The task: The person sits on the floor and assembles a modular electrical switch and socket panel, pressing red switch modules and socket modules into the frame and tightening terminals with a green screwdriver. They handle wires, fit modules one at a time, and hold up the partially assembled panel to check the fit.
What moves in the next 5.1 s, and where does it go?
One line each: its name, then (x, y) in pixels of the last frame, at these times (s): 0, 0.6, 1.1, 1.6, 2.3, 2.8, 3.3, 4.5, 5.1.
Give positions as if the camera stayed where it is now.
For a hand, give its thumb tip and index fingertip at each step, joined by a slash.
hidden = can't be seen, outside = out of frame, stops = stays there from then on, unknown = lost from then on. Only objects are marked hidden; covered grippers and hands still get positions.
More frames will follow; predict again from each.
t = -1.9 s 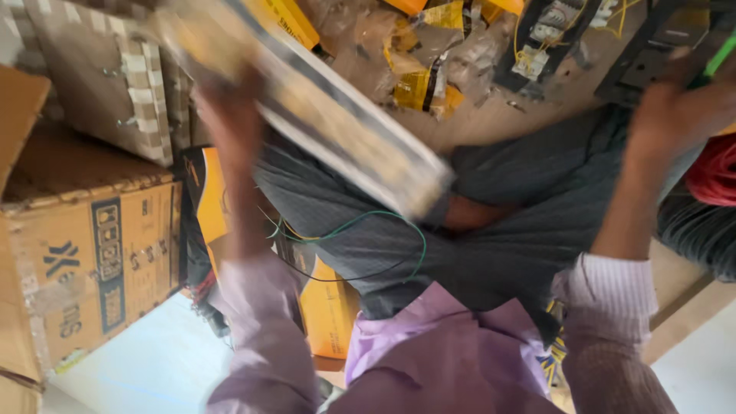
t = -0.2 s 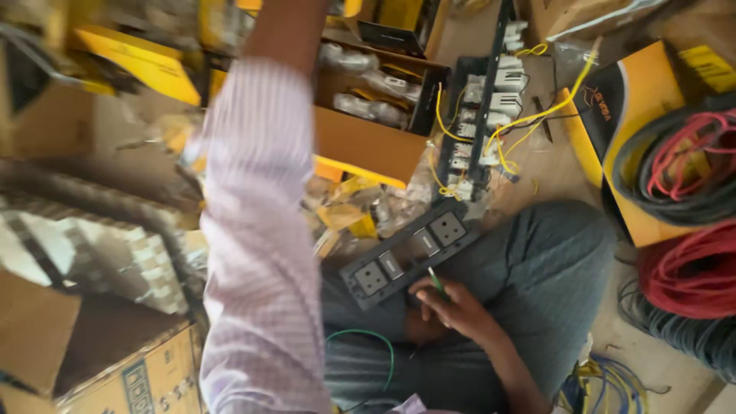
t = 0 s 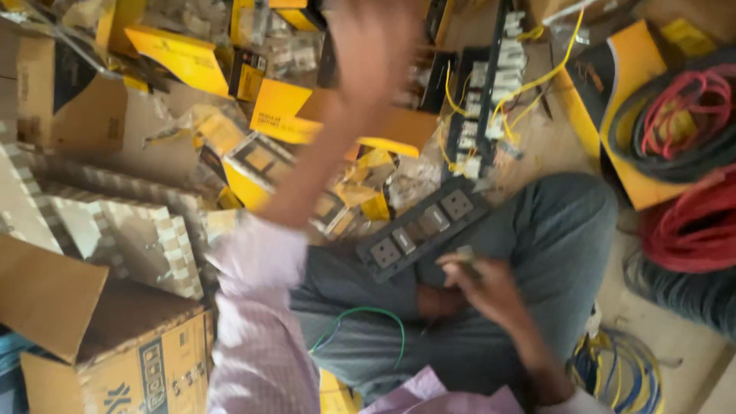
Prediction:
green screwdriver: (469, 268) (734, 269) outside (567, 249) (479, 214) (454, 248) (464, 242) (422, 252) (484, 233)
red and white switch module: hidden hidden outside (524, 241) (441, 219) (437, 250) (449, 234) (414, 245) (449, 223)
yellow plastic wrapper: hidden hidden hidden (504, 236) (425, 221) (425, 260) (435, 242) (397, 231) (420, 221)
yellow and black switch box: hidden (706, 252) (697, 214) (598, 307) stops
right hand: (458, 265)/(450, 262) (687, 274)/(732, 254) (701, 236)/outside (524, 257)/(546, 238) (458, 221)/(467, 220) (450, 237)/(452, 237) (460, 237)/(461, 237) (410, 258)/(411, 230) (462, 232)/(481, 220)

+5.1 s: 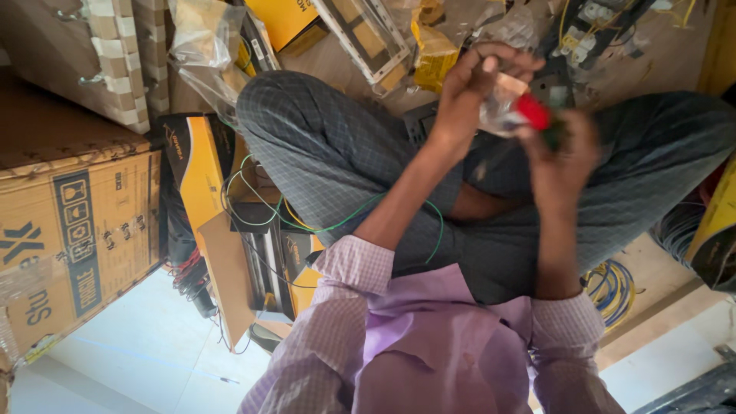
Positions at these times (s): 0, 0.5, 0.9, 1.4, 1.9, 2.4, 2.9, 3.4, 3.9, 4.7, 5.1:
green screwdriver: (554, 132) (640, 198) (607, 176) (610, 168) (561, 167) (565, 158) (555, 148) (541, 149) (547, 149) (543, 150) (533, 169)
red and white switch module: (517, 110) (677, 150) (601, 149) (586, 157) (552, 108) (557, 126) (559, 127) (556, 133) (562, 133) (542, 132) (541, 142)
yellow plastic wrapper: (504, 94) (602, 88) stops
left hand: (494, 62)/(513, 59) (552, 113)/(573, 94) (572, 157)/(589, 132) (565, 159)/(583, 131) (539, 107)/(554, 80) (553, 121)/(565, 97) (556, 122)/(574, 105) (542, 109)/(565, 113) (551, 115)/(571, 116) (540, 121)/(550, 116) (529, 112)/(547, 129)
right hand: (528, 125)/(555, 116) (685, 176)/(660, 170) (594, 171)/(591, 164) (585, 174)/(585, 166) (557, 164)/(566, 139) (559, 155)/(552, 153) (568, 155)/(546, 165) (542, 157)/(527, 171) (549, 159)/(533, 175) (545, 162)/(532, 182) (535, 176)/(529, 192)

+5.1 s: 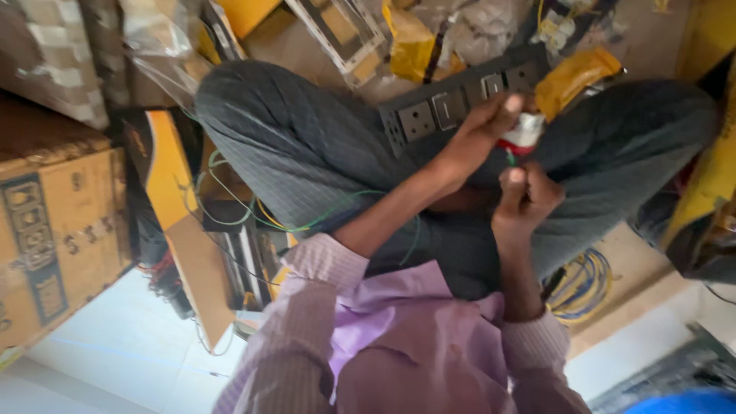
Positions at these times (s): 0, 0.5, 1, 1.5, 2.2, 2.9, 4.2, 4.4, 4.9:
green screwdriver: (512, 161) (552, 138) (538, 146) (571, 140) (566, 145) (618, 139) (511, 155) (516, 156) (514, 146)
red and white switch module: (521, 132) (525, 129) (522, 132) (520, 141) (500, 150) (478, 172) (494, 136) (494, 140) (488, 136)
left hand: (509, 101)/(526, 119) (521, 113)/(528, 101) (524, 117)/(524, 107) (524, 114)/(529, 121) (509, 125)/(518, 137) (487, 144)/(544, 124) (492, 114)/(515, 122) (491, 117)/(512, 126) (493, 126)/(501, 120)
right hand: (513, 169)/(508, 184) (517, 145)/(552, 130) (527, 141)/(541, 137) (548, 139)/(551, 144) (538, 141)/(545, 142) (585, 124)/(588, 126) (505, 150)/(510, 141) (508, 149)/(514, 141) (497, 142)/(507, 142)

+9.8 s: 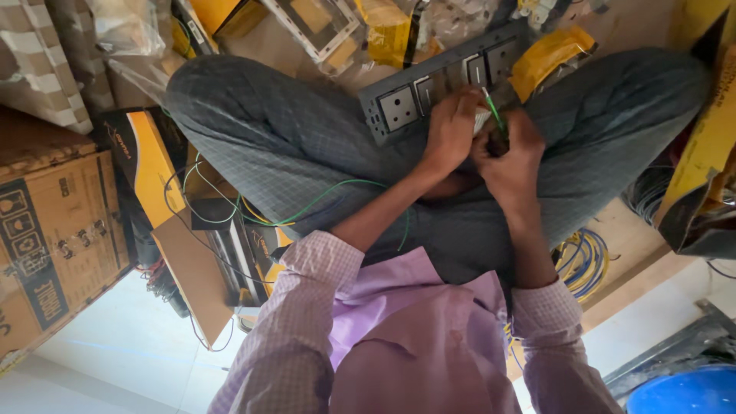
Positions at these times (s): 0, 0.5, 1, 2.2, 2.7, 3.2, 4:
green screwdriver: (496, 117) (531, 129) (572, 107) (551, 114) (532, 151) (536, 125) (535, 132)
red and white switch module: (482, 121) (468, 111) (475, 105) (505, 85) (512, 89) (519, 105) (509, 123)
left hand: (477, 108)/(482, 103) (461, 73)/(486, 93) (511, 101)/(514, 95) (499, 94)/(485, 49) (509, 117)/(503, 42) (514, 108)/(519, 61) (512, 116)/(531, 84)
right hand: (484, 129)/(497, 129) (514, 133)/(517, 125) (550, 123)/(565, 95) (539, 133)/(551, 102) (525, 146)/(527, 123) (531, 137)/(541, 119) (547, 148)/(542, 127)

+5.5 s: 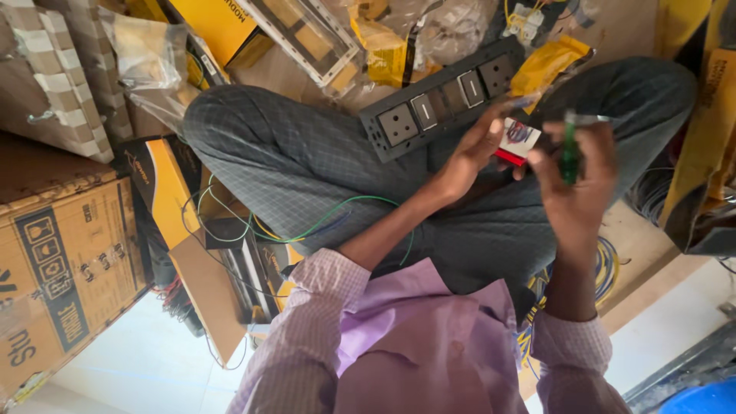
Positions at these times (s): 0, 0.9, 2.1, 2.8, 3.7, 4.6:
green screwdriver: (569, 152) (544, 147) (598, 165) (574, 144) (607, 179) (690, 145)
red and white switch module: (516, 141) (501, 152) (529, 146) (520, 130) (514, 135) (492, 164)
left hand: (498, 122)/(522, 103) (497, 111)/(518, 132) (528, 127)/(522, 78) (513, 129)/(520, 107) (510, 117)/(507, 73) (501, 153)/(541, 112)
right hand: (533, 145)/(553, 136) (522, 149)/(527, 150) (584, 160)/(586, 141) (534, 154)/(541, 153) (556, 168)/(569, 173) (620, 125)/(631, 117)

